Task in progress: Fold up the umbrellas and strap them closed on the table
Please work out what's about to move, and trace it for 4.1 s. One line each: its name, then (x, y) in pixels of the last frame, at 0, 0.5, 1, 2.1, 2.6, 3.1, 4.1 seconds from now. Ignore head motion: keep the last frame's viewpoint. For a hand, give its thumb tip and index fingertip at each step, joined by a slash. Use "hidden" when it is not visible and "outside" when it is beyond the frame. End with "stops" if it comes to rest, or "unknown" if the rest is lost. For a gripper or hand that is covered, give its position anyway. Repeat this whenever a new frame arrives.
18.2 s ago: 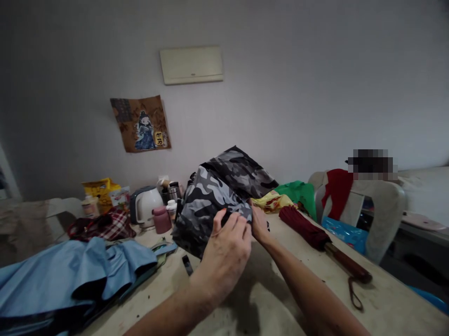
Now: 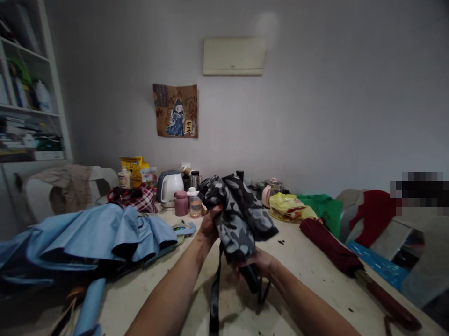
gray camouflage folding umbrella: (237, 224) (234, 228) (233, 236) (259, 232) (251, 229) (254, 235) (272, 228)
left hand: (221, 205)/(221, 201) (217, 217)/(225, 215) (223, 216)/(233, 220) (248, 241)/(254, 244) unknown
right hand: (237, 266)/(236, 264) (240, 275)/(241, 276) (255, 245)/(242, 240) (267, 201)/(272, 187) (258, 213)/(266, 219) unknown

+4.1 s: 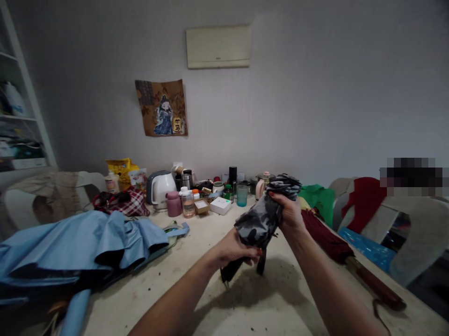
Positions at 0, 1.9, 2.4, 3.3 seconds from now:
gray camouflage folding umbrella: (260, 224) (258, 219) (246, 232) (241, 225)
left hand: (264, 259)/(261, 243) (219, 204)/(225, 205) (241, 231)/(251, 238) (247, 224)/(243, 221)
right hand: (269, 193)/(274, 184) (252, 215)/(248, 207) (244, 219)/(237, 215) (245, 202)/(243, 202)

